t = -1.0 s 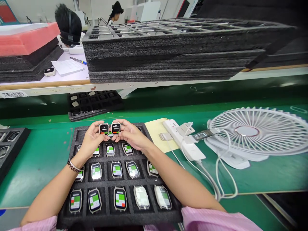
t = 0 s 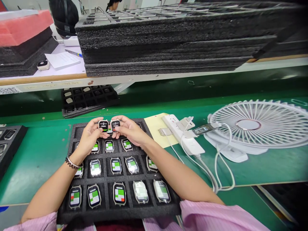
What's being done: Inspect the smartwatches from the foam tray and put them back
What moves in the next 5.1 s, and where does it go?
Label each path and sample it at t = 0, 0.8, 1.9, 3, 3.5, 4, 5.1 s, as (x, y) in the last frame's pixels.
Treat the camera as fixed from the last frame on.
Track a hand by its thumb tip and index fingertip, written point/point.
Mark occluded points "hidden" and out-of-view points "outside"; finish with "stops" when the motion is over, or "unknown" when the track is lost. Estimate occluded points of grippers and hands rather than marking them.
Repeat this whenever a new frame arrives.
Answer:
silver smartwatch: (103, 126) (78, 132) stops
silver smartwatch: (116, 125) (93, 131) hidden hidden hidden hidden hidden
silver smartwatch: hidden hidden (108, 130) (105, 133) (105, 133) (104, 132) (99, 128)
silver smartwatch: hidden (123, 129) (124, 129) (116, 130) (116, 130) (115, 130) hidden
left hand: (105, 128)/(103, 119) (78, 136)/(78, 126) (109, 135)/(107, 128) (104, 129)/(104, 126) (107, 133)/(104, 127) (108, 133)/(103, 127) (109, 134)/(98, 119)
right hand: (113, 129)/(113, 120) (95, 138)/(90, 128) (122, 133)/(124, 128) (113, 129)/(112, 125) (113, 133)/(112, 125) (112, 133)/(111, 125) unknown

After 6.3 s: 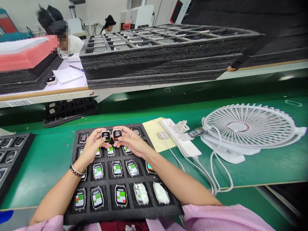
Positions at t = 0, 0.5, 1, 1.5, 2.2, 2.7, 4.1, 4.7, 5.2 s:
left hand: (108, 138)/(106, 131) (109, 140)/(106, 130) (110, 142)/(105, 129) (109, 141)/(104, 129) (109, 141)/(104, 129) (110, 142)/(105, 131) (108, 142)/(105, 130) (111, 143)/(106, 130) (110, 139)/(105, 124)
right hand: (117, 139)/(114, 129) (117, 141)/(114, 129) (119, 142)/(115, 128) (120, 141)/(116, 128) (120, 143)/(115, 128) (117, 141)/(115, 128) (120, 142)/(116, 128) (118, 142)/(114, 129) (118, 129)/(114, 124)

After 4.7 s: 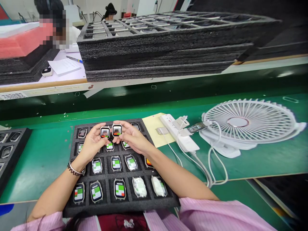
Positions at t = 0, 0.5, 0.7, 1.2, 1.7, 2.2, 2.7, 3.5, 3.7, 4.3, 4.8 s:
silver smartwatch: (105, 132) (104, 127) (101, 116) (91, 76) (89, 71) (103, 122) (102, 128) (104, 127) (103, 126) (104, 128) (105, 131)
silver smartwatch: (117, 130) (116, 126) (115, 115) (121, 71) (122, 63) (118, 121) (115, 126) (117, 125) (118, 124) (117, 125) (117, 128)
left hand: (110, 138)/(105, 124) (109, 133)/(104, 119) (107, 124)/(101, 104) (110, 90)/(91, 47) (108, 86)/(87, 41) (111, 130)/(104, 111) (108, 131)/(104, 118) (107, 131)/(104, 120) (107, 131)/(103, 120) (110, 133)/(104, 120) (109, 130)/(105, 124)
right hand: (117, 137)/(114, 123) (118, 123)/(113, 118) (119, 109)/(112, 106) (131, 59)/(118, 51) (123, 84)/(115, 39) (119, 129)/(115, 112) (116, 132)/(112, 118) (117, 132)/(114, 120) (118, 131)/(116, 119) (117, 131)/(115, 119) (116, 127)/(115, 122)

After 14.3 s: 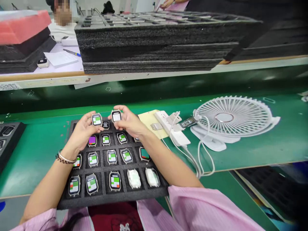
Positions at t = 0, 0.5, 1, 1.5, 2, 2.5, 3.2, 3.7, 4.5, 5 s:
silver smartwatch: (97, 120) (100, 124) (101, 124) (102, 124) (101, 125) (101, 126) (103, 127) (101, 127) (100, 124) hidden
silver smartwatch: (116, 116) (111, 122) (113, 121) (113, 122) (113, 122) (113, 123) (114, 123) (113, 123) (112, 122) (116, 134)
left hand: (103, 127)/(96, 113) (103, 129)/(100, 118) (104, 130)/(101, 119) (105, 130)/(101, 119) (105, 127)/(101, 120) (104, 124)/(101, 122) (103, 129)/(103, 122) (103, 126)/(101, 122) (106, 130)/(102, 118) unknown
right hand: (115, 125)/(116, 109) (112, 129)/(109, 117) (112, 128)/(110, 116) (112, 129)/(110, 117) (112, 128)/(109, 118) (111, 122)/(110, 119) (111, 125)/(111, 119) (111, 126)/(110, 119) (111, 127)/(109, 117) (117, 149)/(110, 124)

